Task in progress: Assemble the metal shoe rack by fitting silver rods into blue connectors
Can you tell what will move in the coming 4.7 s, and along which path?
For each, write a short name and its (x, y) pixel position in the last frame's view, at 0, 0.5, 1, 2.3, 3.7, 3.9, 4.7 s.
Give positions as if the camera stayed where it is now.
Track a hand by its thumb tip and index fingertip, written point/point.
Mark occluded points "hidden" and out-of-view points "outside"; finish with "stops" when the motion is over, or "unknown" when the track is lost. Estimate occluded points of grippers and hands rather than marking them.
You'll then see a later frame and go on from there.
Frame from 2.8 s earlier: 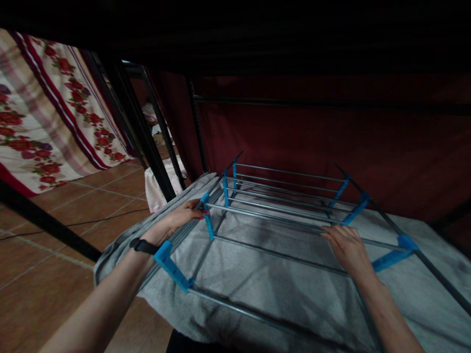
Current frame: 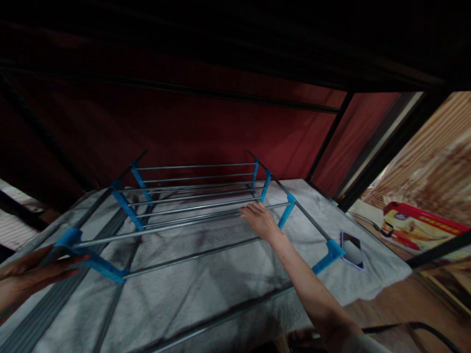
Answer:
silver metal rod: (193, 222) (193, 222) (209, 217) (214, 222) stops

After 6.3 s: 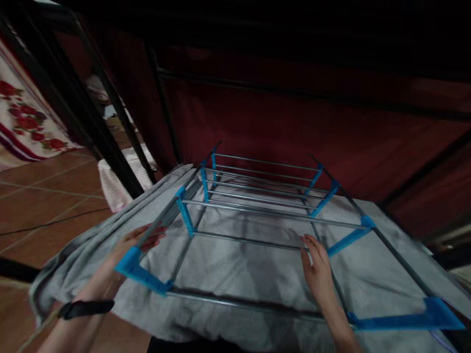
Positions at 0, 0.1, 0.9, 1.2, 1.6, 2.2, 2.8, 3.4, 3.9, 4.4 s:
right hand: (304, 252)/(300, 239) (297, 255)/(293, 242) (256, 214)/(254, 212) (256, 212)/(255, 214) (255, 213)/(255, 214) (255, 213)/(255, 214) (252, 221)/(252, 217) (271, 261)/(269, 255) (265, 269)/(264, 264) (261, 271)/(260, 267)

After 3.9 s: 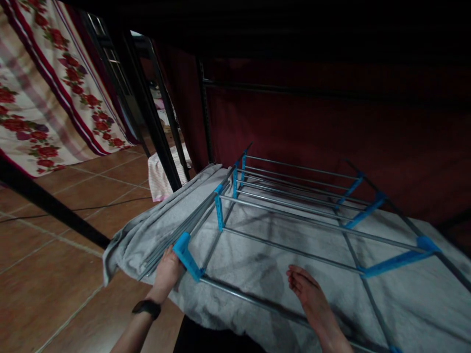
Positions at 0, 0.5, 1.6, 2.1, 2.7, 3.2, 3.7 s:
silver metal rod: (188, 226) (187, 217) (204, 210) (283, 294) (300, 318) (336, 329) (331, 318)
left hand: (180, 259)/(183, 250) (170, 274)/(171, 273) (171, 327)/(173, 325) unknown
right hand: (294, 274)/(291, 269) (290, 275)/(287, 271) (287, 283)/(283, 277) (318, 284)/(310, 274) (361, 326)/(347, 316) outside outside

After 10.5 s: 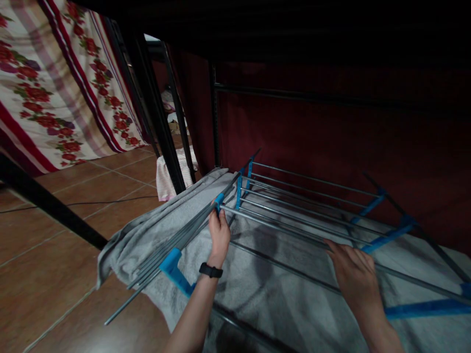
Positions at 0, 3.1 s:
left hand: (223, 210)/(222, 204) (149, 254)/(154, 245)
right hand: (329, 255)/(325, 241) (306, 301)/(298, 282)

